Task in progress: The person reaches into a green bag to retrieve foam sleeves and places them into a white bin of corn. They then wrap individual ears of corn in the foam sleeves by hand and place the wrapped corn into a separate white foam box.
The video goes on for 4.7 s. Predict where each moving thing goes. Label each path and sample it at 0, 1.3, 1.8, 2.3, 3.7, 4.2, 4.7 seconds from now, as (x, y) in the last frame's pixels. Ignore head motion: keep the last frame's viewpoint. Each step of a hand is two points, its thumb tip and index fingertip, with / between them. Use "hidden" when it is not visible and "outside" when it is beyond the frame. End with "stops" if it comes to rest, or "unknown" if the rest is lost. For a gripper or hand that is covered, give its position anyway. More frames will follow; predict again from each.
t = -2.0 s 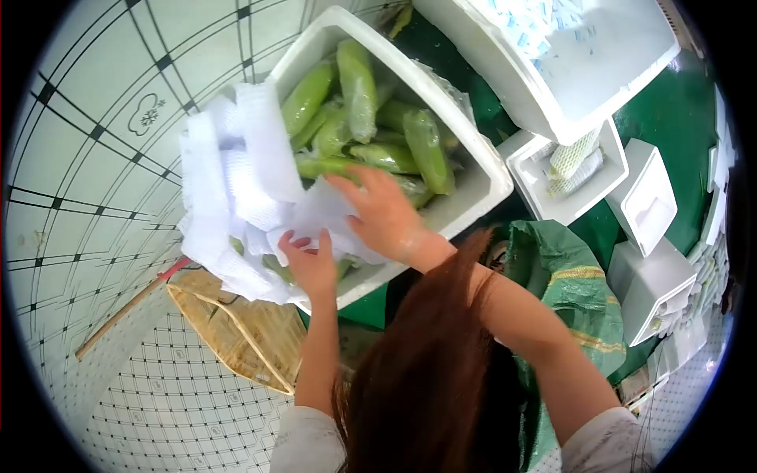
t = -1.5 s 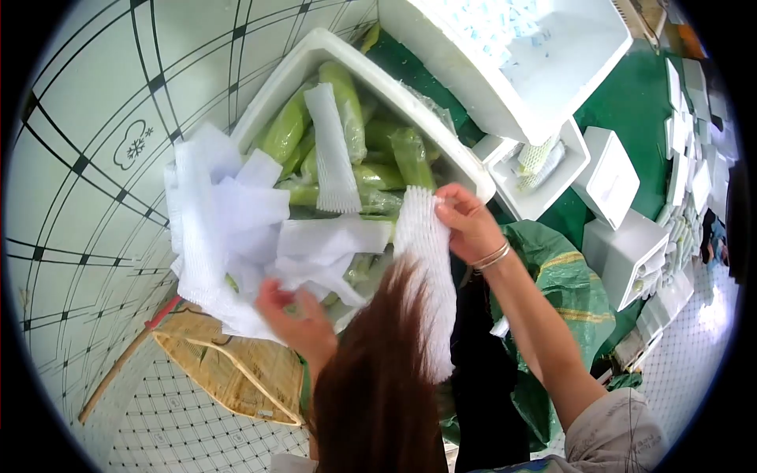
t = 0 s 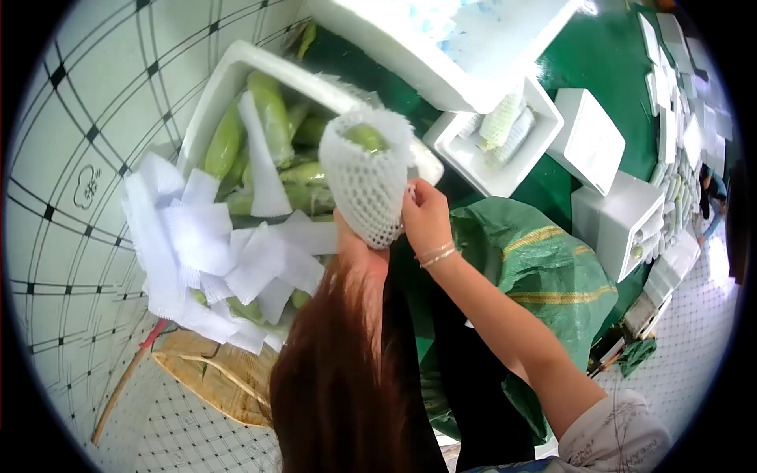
white foam net sleeve: (365, 177) (511, 127) stops
green ear of corn: (367, 171) (511, 127) stops
white foam net sleeve: (263, 157) (254, 160) (265, 251) (281, 171) (314, 223) (537, 181) (532, 137)
green ear of corn: (272, 117) (272, 117) (272, 117) (272, 117) (314, 223) (536, 182) (531, 136)
left hand: (348, 193)/(365, 176) (267, 206)/(252, 195) (248, 195)/(260, 182) (230, 124)/(236, 135) (346, 185)/(356, 179) (475, 168)/(480, 168) (504, 148)/(510, 143)
right hand: (399, 188)/(408, 187) (375, 138)/(392, 98) (262, 184)/(266, 178) (301, 111)/(295, 124) (377, 178)/(379, 192) (547, 214)/(561, 163) (533, 135)/(552, 136)

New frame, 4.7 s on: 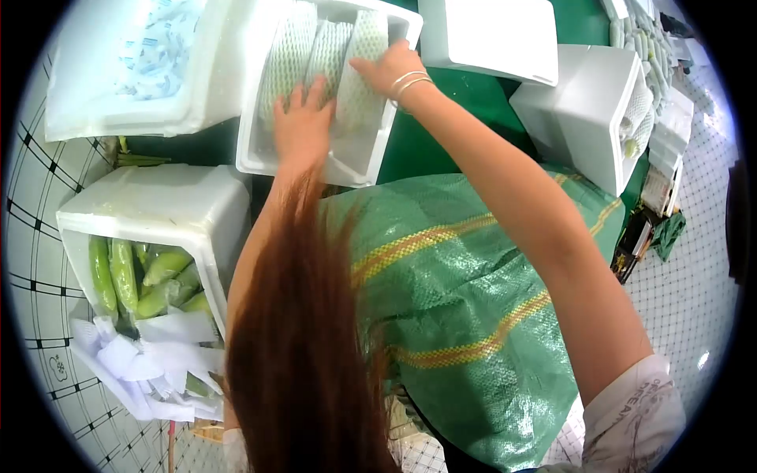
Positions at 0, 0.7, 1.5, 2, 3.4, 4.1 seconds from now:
white foam net sleeve: hidden hidden (106, 338) (111, 393) (129, 365) (197, 290)
green ear of corn: hidden hidden hidden hidden (98, 307) (199, 292)
white foam net sleeve: hidden hidden (190, 406) (219, 405) hidden hidden
left hand: (323, 113)/(334, 99) (241, 428)/(235, 425) (198, 406)/(194, 409) (230, 410)/(221, 409) (107, 331)/(117, 318) (164, 297)/(171, 290)
right hand: (355, 67)/(402, 46) (321, 425)/(314, 413) (89, 347)/(67, 316) (86, 390)/(73, 376) (106, 355)/(108, 328) (184, 259)/(197, 260)

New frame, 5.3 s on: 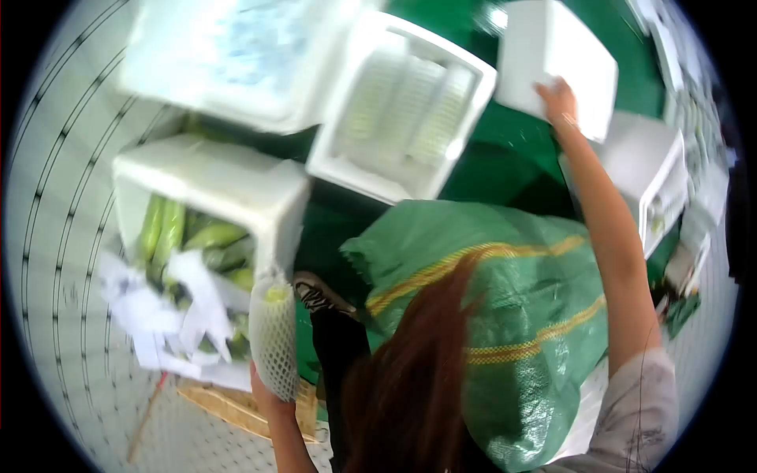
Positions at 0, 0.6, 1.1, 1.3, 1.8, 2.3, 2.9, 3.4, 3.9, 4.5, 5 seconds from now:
white foam net sleeve: (274, 337) (221, 355) (97, 293) (110, 175) (115, 182) stops
green ear of corn: (274, 335) (219, 352) (96, 290) (109, 174) (115, 182) stops
small white foam box: (557, 69) (155, 188) (152, 197) (167, 190) stops
white foam net sleeve: hidden hidden (146, 339) (146, 321) (163, 375) (161, 266) (160, 292) (132, 238) (174, 281) (232, 317) (204, 358)
green ear of corn: hidden hidden hidden hidden (174, 224) (174, 224) (174, 224) (171, 232) (168, 241) (235, 321) (209, 362)
left hand: (264, 359)/(267, 347) (217, 389)/(220, 376) (156, 359)/(162, 343) (175, 322)/(162, 319) (177, 355)/(179, 344) (145, 246)/(151, 243) (156, 275)/(157, 270) (126, 241)/(128, 232) (191, 263)/(189, 253) (225, 310)/(234, 299) (194, 322)/(202, 306)
right hand: (536, 87)/(552, 81) (201, 265)/(151, 245) (94, 312)/(81, 256) (115, 192)/(94, 150) (156, 336)/(141, 313) (148, 250)/(154, 245) (147, 250)/(164, 247) (150, 231)/(154, 226) (168, 271)/(181, 268) (220, 291)/(236, 291) (173, 321)/(189, 321)

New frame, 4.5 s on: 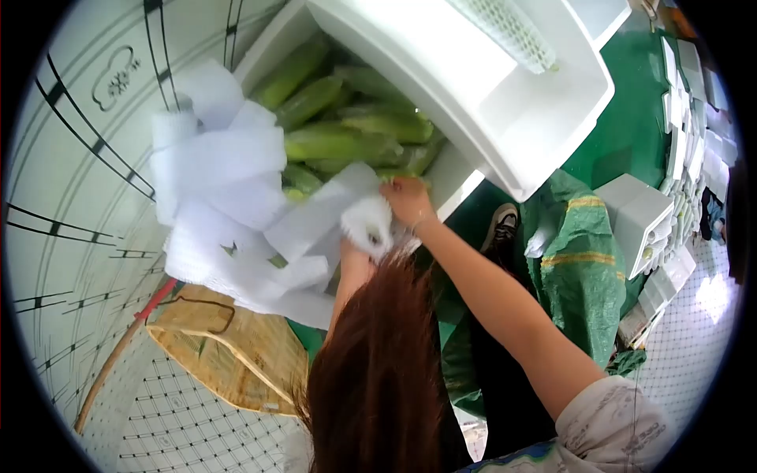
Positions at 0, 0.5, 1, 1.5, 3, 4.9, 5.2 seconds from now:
white foam net sleeve: (370, 225) (386, 258) (481, 15) hidden (453, 22) stops
green ear of corn: (371, 231) (387, 266) (486, 14) hidden (453, 22) stops
white foam net sleeve: hidden hidden hidden (293, 281) (414, 160) outside (414, 39)
green ear of corn: (343, 144) (343, 144) (343, 144) (343, 144) (343, 144) outside (414, 39)
white foam net sleeve: hidden hidden hidden hidden (295, 227) (295, 227) (334, 214)
left hand: (362, 215)/(366, 207) (381, 204)/(388, 190) (414, 198)/(410, 181) (290, 293)/(290, 300) (339, 150)/(331, 145) (547, 155)/(460, 60) (378, 221)/(352, 196)
right hand: (382, 187)/(391, 194) (395, 185)/(406, 195) (475, 49)/(494, 9) (510, 22)/outside (388, 125)/(378, 131) (481, 76)/outside (483, 77)/(460, 36)

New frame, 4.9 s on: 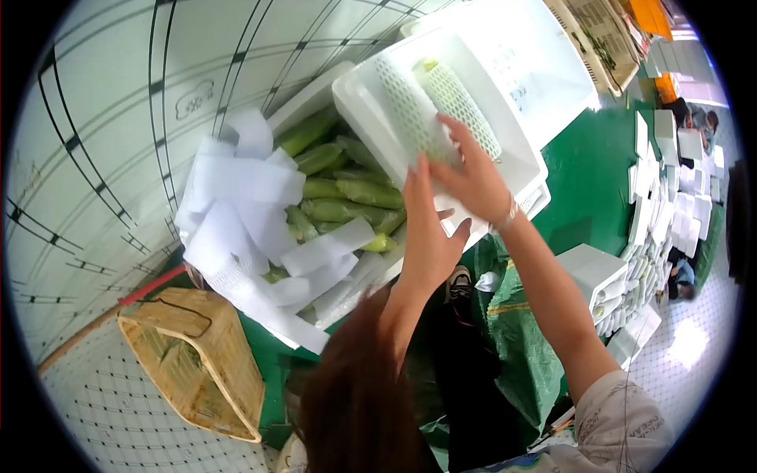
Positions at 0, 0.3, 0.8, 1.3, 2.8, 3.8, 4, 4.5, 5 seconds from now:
white foam net sleeve: (408, 112) (402, 135) stops
green ear of corn: (410, 116) (402, 135) stops
white foam net sleeve: (328, 246) (322, 249) (391, 293) (393, 242) (320, 178) (449, 117) stops
green ear of corn: (369, 241) (369, 241) (369, 241) (369, 241) (321, 179) (449, 119) stops
white foam net sleeve: (322, 279) (322, 279) (322, 279) (322, 279) hidden (323, 260) (321, 262) (342, 238) (374, 188)
left hand: (468, 216)/(422, 161) (357, 257)/(342, 236) (369, 286)/(377, 276) (360, 242)/(364, 242) (327, 200)/(330, 194) (336, 262)/(320, 251) (309, 270)/(295, 260) (337, 226)/(338, 218) (347, 176)/(347, 175)
right hand: (433, 169)/(443, 119) (439, 167)/(429, 140) (382, 243)/(381, 231) (383, 223)/(383, 222) (347, 202)/(351, 198) (408, 233)/(405, 198) (327, 245)/(332, 219) (354, 214)/(354, 212) (384, 192)/(388, 189)

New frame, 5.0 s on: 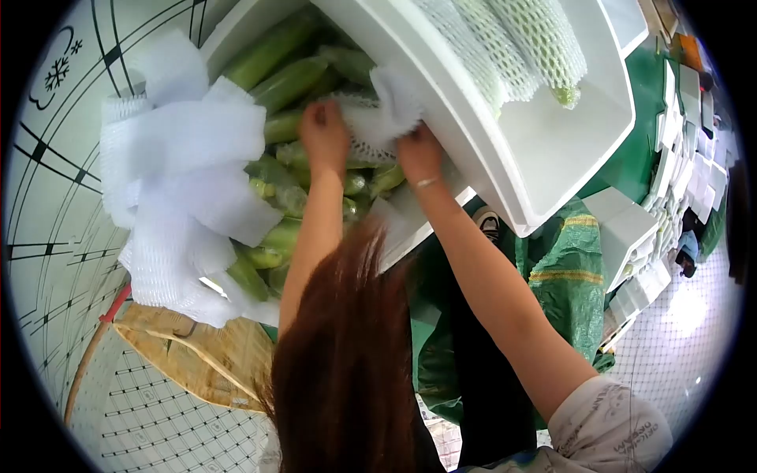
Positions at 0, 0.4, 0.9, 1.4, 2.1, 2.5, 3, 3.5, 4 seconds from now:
white foam net sleeve: (381, 116) (399, 120) (301, 98) (322, 119) (462, 5) (482, 26) stops
green ear of corn: (355, 121) (336, 119) (309, 116) (321, 113) (462, 4) (482, 26) stops
white foam net sleeve: (189, 136) (189, 136) (189, 136) (189, 136) (189, 136) (184, 128) (382, 252) (420, 231) (352, 166)
left hand: (338, 102)/(337, 102) (389, 134)/(393, 132) (288, 112)/(282, 96) (303, 142)/(313, 132) (252, 201)/(234, 178) (293, 273)/(288, 265) (309, 253)/(302, 235) (388, 210)/(382, 196) (360, 172)/(366, 166)
right hand: (397, 122)/(402, 117) (437, 123)/(441, 123) (348, 86)/(346, 106) (364, 156)/(361, 167) (494, 57)/outside (131, 157)/(126, 102) (384, 215)/(392, 198) (388, 176)/(390, 180) (380, 153)/(385, 149)

